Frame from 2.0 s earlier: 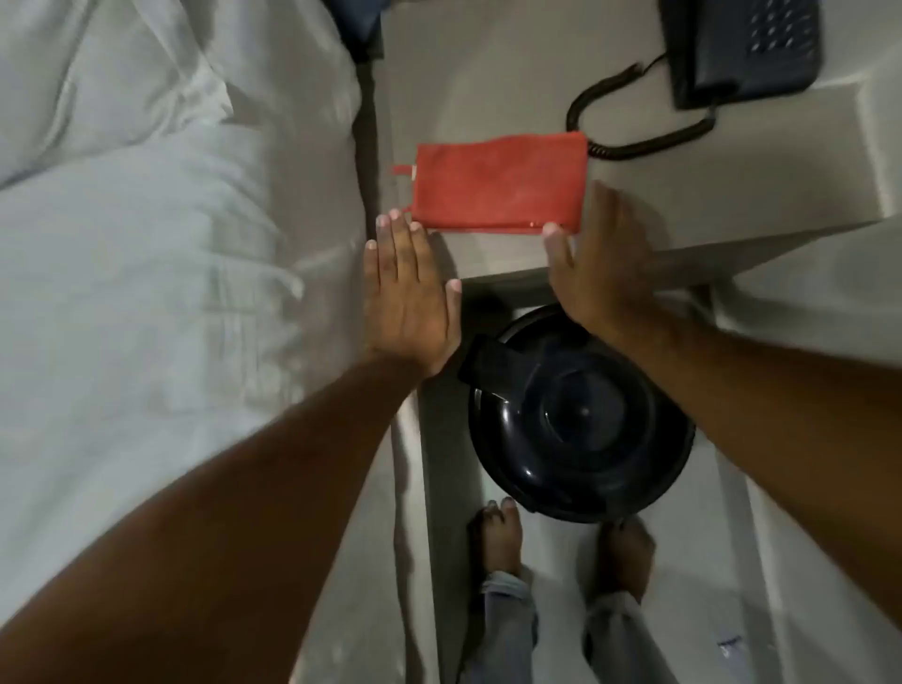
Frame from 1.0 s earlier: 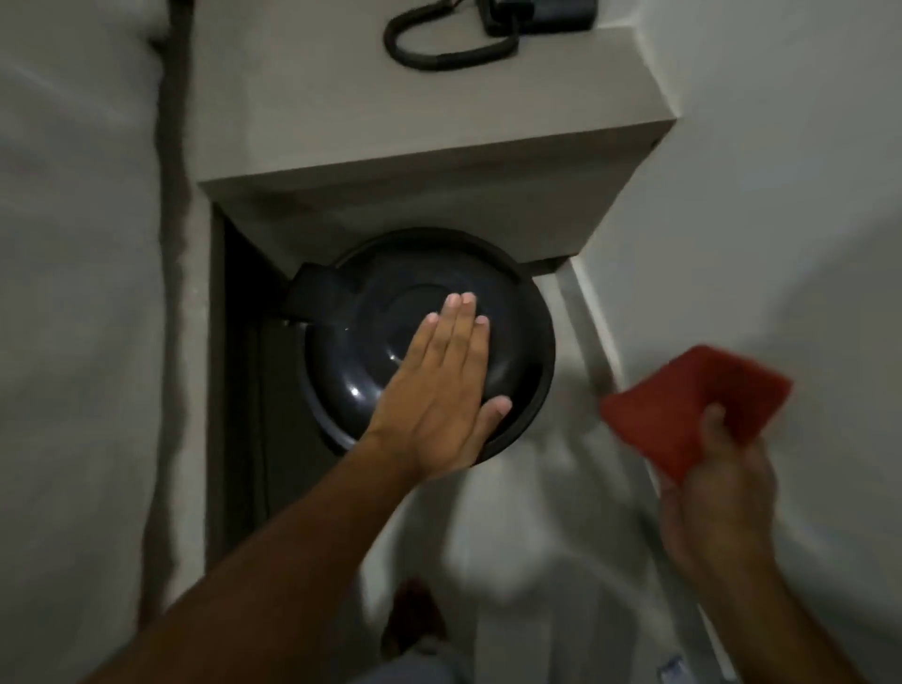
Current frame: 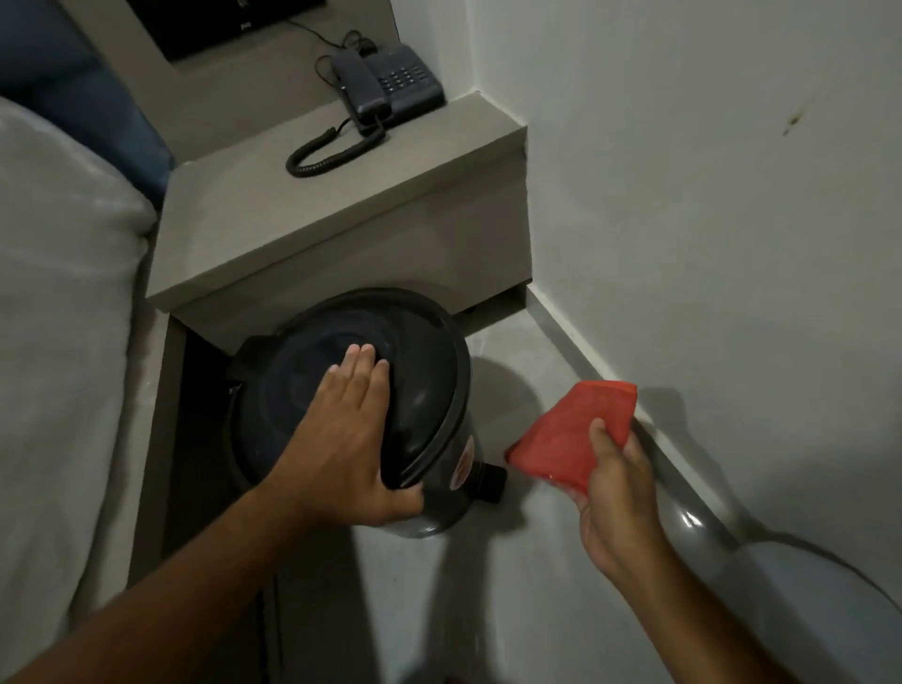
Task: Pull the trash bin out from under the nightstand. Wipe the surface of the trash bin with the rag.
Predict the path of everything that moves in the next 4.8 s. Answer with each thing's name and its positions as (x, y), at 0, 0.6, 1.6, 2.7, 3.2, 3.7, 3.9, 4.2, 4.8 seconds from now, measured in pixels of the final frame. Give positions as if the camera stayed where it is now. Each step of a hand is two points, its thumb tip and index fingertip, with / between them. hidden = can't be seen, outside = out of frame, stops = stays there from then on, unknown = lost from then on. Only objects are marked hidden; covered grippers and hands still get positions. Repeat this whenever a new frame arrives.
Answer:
red rag: (575, 436) (602, 408) (596, 418) (434, 325) (413, 367) (374, 326) (530, 403) (428, 344) (491, 364)
black pedal trash bin: (364, 409) (393, 421) (390, 409) (384, 418) (376, 418) (374, 420) (370, 407) (375, 406) (402, 382)
left hand: (424, 491)/(384, 365) (378, 462)/(355, 325) (426, 432)/(380, 320) (339, 451)/(333, 333) (358, 422)/(320, 337) (321, 420)/(289, 368) (339, 403)/(305, 344) (369, 382)/(322, 334) (408, 414)/(353, 285)
right hand: (590, 415)/(597, 394) (584, 420)/(598, 392) (588, 416)/(586, 401) (383, 302)/(367, 310) (343, 430)/(353, 369) (316, 358)/(334, 308) (490, 382)/(497, 363) (377, 381)/(386, 326) (454, 390)/(477, 343)

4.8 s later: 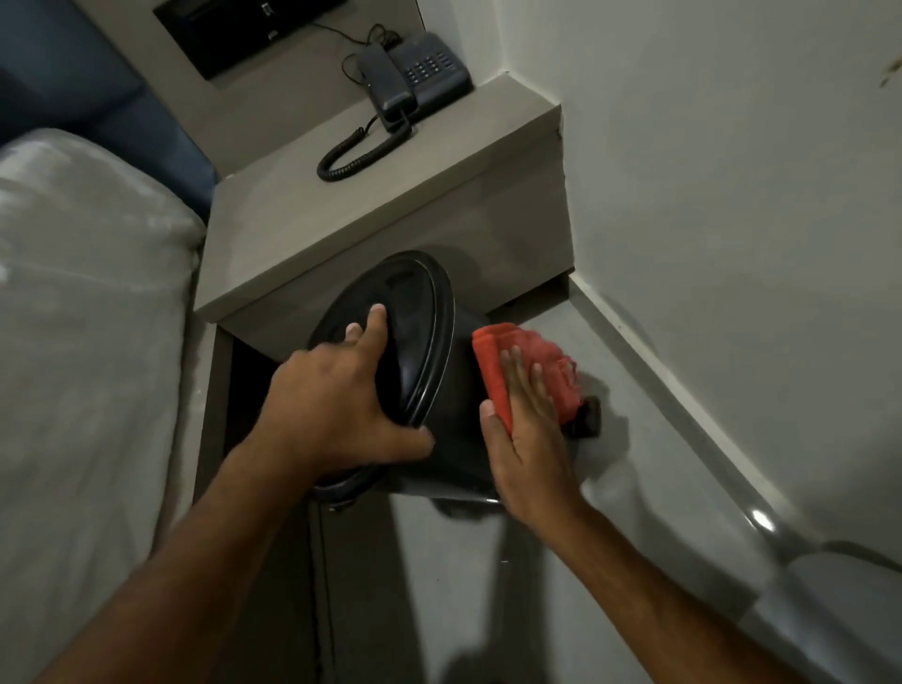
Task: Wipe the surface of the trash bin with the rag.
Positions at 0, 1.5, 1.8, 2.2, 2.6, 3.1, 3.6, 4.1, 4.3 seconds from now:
red rag: (524, 369) (517, 345) (558, 372) (498, 372) (561, 395) (588, 450) (605, 385) (600, 370) (617, 379)
black pedal trash bin: (434, 388) (428, 400) (433, 393) (446, 440) (435, 433) (438, 429) (434, 429) (449, 426) (470, 424)
left hand: (437, 425)/(378, 292) (389, 409)/(352, 350) (408, 455)/(368, 303) (388, 439)/(352, 320) (385, 419)/(344, 324) (388, 413)/(342, 316) (396, 411)/(345, 361) (426, 432)/(373, 303) (453, 449)/(404, 297)
right hand: (486, 397)/(510, 346) (463, 341)/(466, 300) (528, 386)/(539, 345) (453, 407)/(452, 344) (498, 416)/(507, 357) (525, 461)/(554, 413) (580, 400)/(604, 370) (563, 342)/(547, 367) (621, 378)/(617, 394)

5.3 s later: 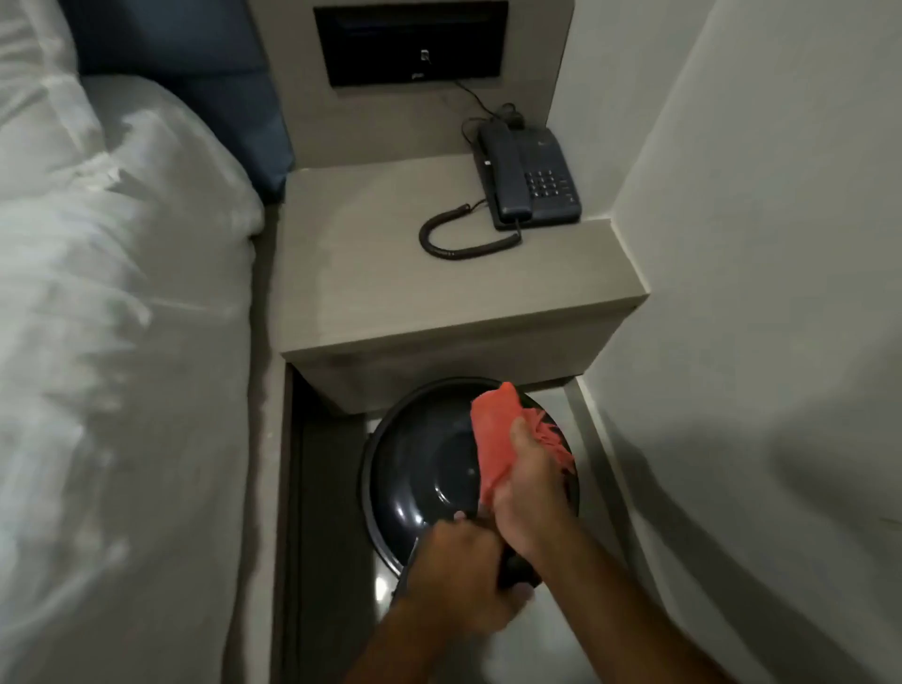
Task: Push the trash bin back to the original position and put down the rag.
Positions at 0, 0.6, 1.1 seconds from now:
red rag: (513, 439) (430, 368) (383, 253)
black pedal trash bin: (462, 479) (440, 500) (440, 500)
left hand: (525, 594)/(503, 547) (352, 396)/(385, 418) (334, 267)/(319, 253)
right hand: (506, 413)/(497, 424) (496, 314)/(444, 334) (439, 252)/(441, 228)

